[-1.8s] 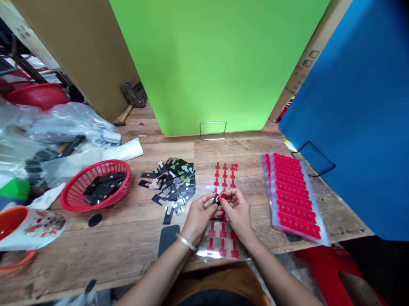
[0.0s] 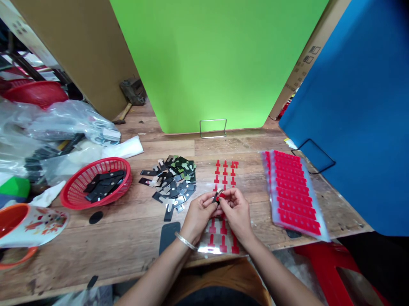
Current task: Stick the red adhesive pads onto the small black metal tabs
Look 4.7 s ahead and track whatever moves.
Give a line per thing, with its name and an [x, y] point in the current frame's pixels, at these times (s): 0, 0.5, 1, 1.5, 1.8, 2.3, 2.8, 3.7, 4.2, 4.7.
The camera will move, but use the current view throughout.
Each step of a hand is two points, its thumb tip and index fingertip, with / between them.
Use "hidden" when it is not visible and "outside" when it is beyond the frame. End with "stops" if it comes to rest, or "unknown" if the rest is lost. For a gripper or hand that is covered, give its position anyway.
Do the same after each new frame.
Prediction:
small black metal tab: [216, 197] [216, 197] [216, 196] [216, 196] [218, 198] [220, 198] [220, 199] [221, 206] [217, 214] hidden
left hand: [223, 204]/[220, 194] [223, 204]/[221, 193] [222, 201]/[220, 194] [221, 200]/[220, 194] [223, 202]/[221, 196] [224, 200]/[222, 194] [225, 203]/[224, 196] [225, 208]/[225, 202] [222, 209]/[222, 209] unknown
right hand: [221, 198]/[223, 196] [221, 198]/[223, 195] [220, 199]/[222, 197] [224, 202]/[219, 199] [228, 197]/[225, 196] [229, 194]/[227, 194] [228, 195]/[227, 196] [226, 195]/[224, 197] [221, 199]/[221, 209] [220, 203]/[216, 208]

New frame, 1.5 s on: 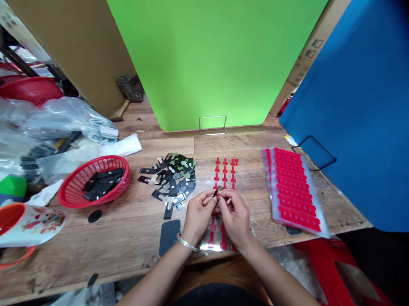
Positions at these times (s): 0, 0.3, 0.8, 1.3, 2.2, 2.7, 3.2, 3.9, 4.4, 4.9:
small black metal tab: [216, 194] [218, 196] [220, 196] [220, 197] [221, 204] [217, 212] hidden hidden hidden hidden
left hand: [221, 198]/[219, 192] [223, 200]/[221, 194] [224, 198]/[222, 192] [225, 201]/[224, 194] [225, 206]/[225, 200] [222, 207]/[221, 207] unknown
right hand: [224, 200]/[219, 197] [228, 195]/[225, 194] [229, 192]/[227, 192] [228, 193]/[227, 194] [226, 193]/[224, 195] [221, 197]/[220, 207] [220, 200]/[216, 206] [232, 173]/[228, 172] [239, 162]/[236, 162] [237, 161]/[235, 161]

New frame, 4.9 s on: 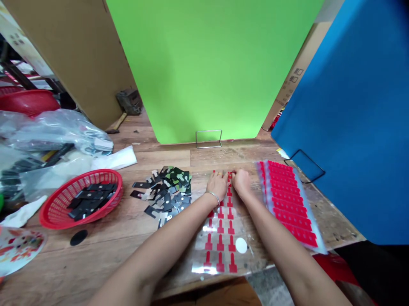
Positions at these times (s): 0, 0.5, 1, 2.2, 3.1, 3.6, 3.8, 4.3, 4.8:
small black metal tab: hidden hidden hidden [165, 198] [190, 228] [204, 228] stops
red T-shaped adhesive pad: [233, 173] [233, 174] [234, 180] [220, 226] [214, 227] [208, 228] stops
left hand: [230, 182]/[229, 174] [231, 182]/[230, 174] [231, 183]/[229, 174] [160, 208]/[162, 207] [194, 223]/[191, 222] [212, 238]/[207, 223] stops
right hand: [234, 174]/[232, 174] [234, 176]/[232, 174] [233, 182]/[237, 182] [219, 226]/[224, 224] [214, 227]/[219, 223] [208, 227]/[214, 225] stops

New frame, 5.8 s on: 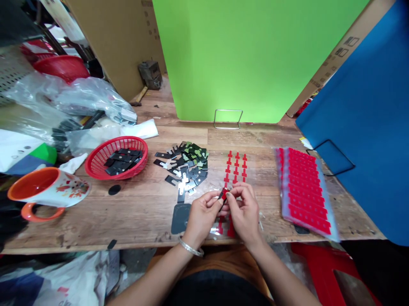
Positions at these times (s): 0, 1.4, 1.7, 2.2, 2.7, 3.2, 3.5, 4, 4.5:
small black metal tab: [222, 195] [223, 199] [224, 205] [214, 214] [202, 220] [122, 155] hidden hidden hidden
red T-shaped adhesive pad: [225, 194] [227, 191] [228, 195] [217, 210] [206, 214] [128, 156] hidden hidden hidden
left hand: [228, 200]/[225, 194] [229, 200]/[226, 194] [229, 202]/[227, 197] [219, 211]/[220, 207] [199, 217]/[204, 212] [128, 156]/[116, 142] [188, 193]/[189, 186] [179, 209]/[176, 206] [219, 227]/[216, 210]
right hand: [232, 194]/[230, 196] [226, 192]/[228, 190] [232, 189]/[230, 199] [218, 203]/[216, 203] [204, 219]/[201, 206] [224, 208]/[220, 214] [243, 213]/[238, 209] [238, 244]/[239, 212] [250, 228]/[242, 215]

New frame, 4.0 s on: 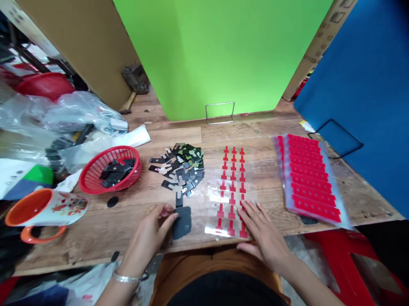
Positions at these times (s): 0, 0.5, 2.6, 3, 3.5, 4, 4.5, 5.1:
clear plastic sheet of red adhesive pads: [233, 190] [232, 185] [221, 173] [235, 180] stops
small black metal tab: hidden hidden hidden hidden hidden [182, 169] [216, 212] [218, 210]
left hand: [176, 215]/[173, 212] [217, 230]/[214, 211] unknown
right hand: [241, 243]/[238, 211] [250, 226]/[241, 214] [247, 185]/[245, 175] [255, 191]/[262, 173] [257, 199]/[254, 193] [240, 213]/[237, 215] [237, 212]/[234, 215] [238, 214]/[234, 217]

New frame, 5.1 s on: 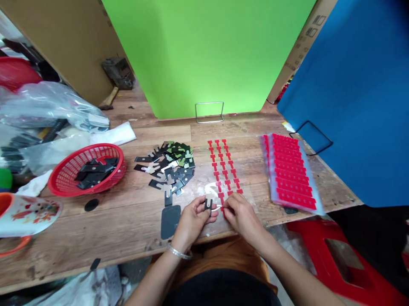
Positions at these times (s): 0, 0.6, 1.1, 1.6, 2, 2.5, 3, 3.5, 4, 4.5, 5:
small black metal tab: [208, 206] [210, 206] [208, 208] [209, 207] [210, 207] [209, 208] [211, 205] [212, 208] [212, 212] [212, 217] hidden
red T-shaped adhesive pad: [223, 208] [216, 205] [213, 207] [213, 207] [214, 207] [212, 207] [213, 201] [213, 204] [214, 205] [215, 209] hidden
left hand: [217, 209]/[210, 200] [218, 214]/[214, 198] [217, 217]/[214, 201] [218, 216]/[216, 201] [217, 217]/[217, 201] [214, 210]/[215, 201] [216, 208]/[215, 199] [217, 210]/[218, 200] [217, 211]/[219, 201] [216, 213]/[221, 205] [116, 170]/[110, 162]
right hand: [228, 208]/[224, 212] [218, 206]/[223, 203] [213, 208]/[218, 206] [215, 208]/[217, 206] [215, 208]/[217, 206] [214, 209]/[215, 207] [219, 201]/[218, 203] [219, 201]/[218, 203] [217, 203]/[220, 193] [218, 200]/[217, 208] [212, 211]/[207, 213]

